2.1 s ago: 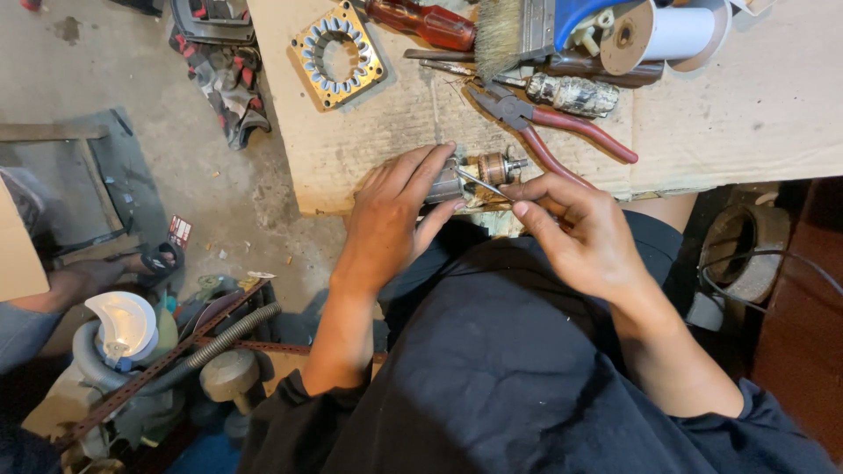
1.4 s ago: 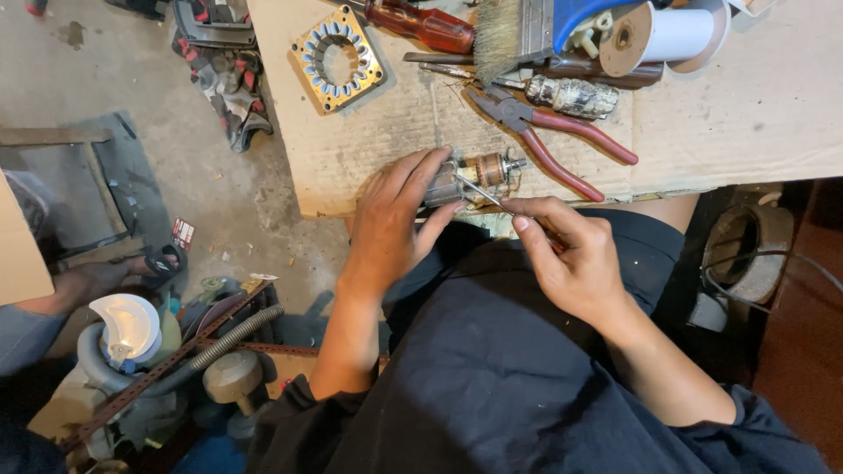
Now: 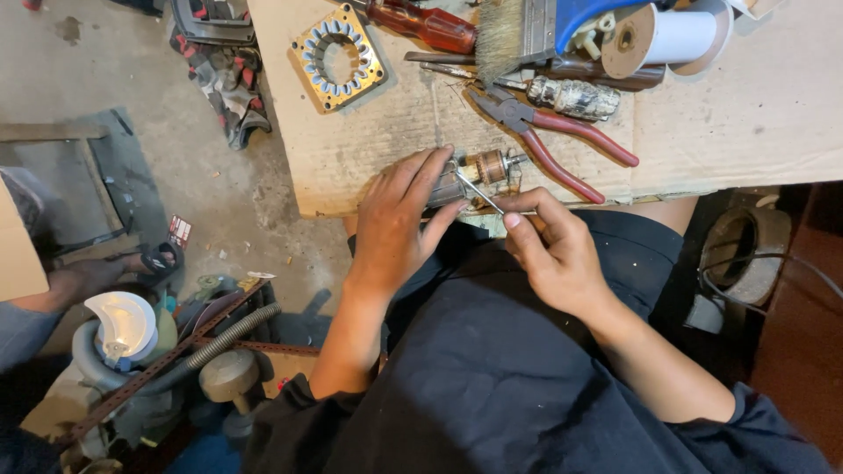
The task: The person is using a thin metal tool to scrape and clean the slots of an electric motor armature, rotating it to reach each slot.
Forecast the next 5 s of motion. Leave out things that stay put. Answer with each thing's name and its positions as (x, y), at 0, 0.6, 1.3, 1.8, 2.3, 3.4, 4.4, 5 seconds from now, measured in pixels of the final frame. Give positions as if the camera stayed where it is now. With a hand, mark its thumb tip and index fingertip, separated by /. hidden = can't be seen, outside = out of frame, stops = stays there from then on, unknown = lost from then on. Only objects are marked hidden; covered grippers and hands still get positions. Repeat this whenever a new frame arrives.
thin metal screwdriver with orange handle: (493, 203) (486, 206) (511, 206) (505, 211) (498, 216) (480, 204) (486, 210) (482, 203)
left hand: (463, 198)/(450, 147) (467, 198)/(443, 148) (475, 203)/(459, 170) (471, 203)/(464, 166) (458, 220)/(444, 155) (470, 215)/(441, 158) (468, 218)/(447, 159) (472, 209)/(445, 164)
right hand: (514, 216)/(496, 210) (508, 223)/(490, 203) (529, 228)/(524, 215) (531, 227)/(526, 222) (528, 226)/(509, 216) (522, 235)/(487, 204) (533, 229)/(495, 211) (527, 248)/(492, 205)

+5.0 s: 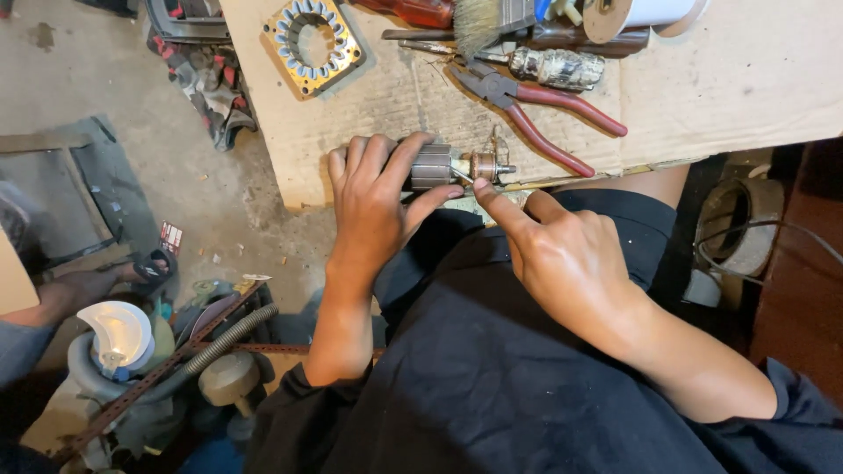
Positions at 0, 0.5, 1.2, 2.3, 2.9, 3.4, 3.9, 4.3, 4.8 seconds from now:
electric motor armature: (431, 165) (430, 157) (431, 161) (430, 172) (436, 167) (433, 170) (437, 177) stops
thin metal screwdriver with orange handle: (470, 180) (471, 169) (470, 173) (477, 189) (486, 182) (472, 187) (468, 189) (473, 197) (483, 201)
right hand: (519, 224)/(480, 182) (503, 204)/(480, 171) (517, 221)/(480, 174) (518, 217)/(492, 191) (524, 208)/(496, 177) (542, 231)/(482, 192) (520, 186)/(480, 187) (499, 203)/(469, 187) (523, 218)/(494, 196)

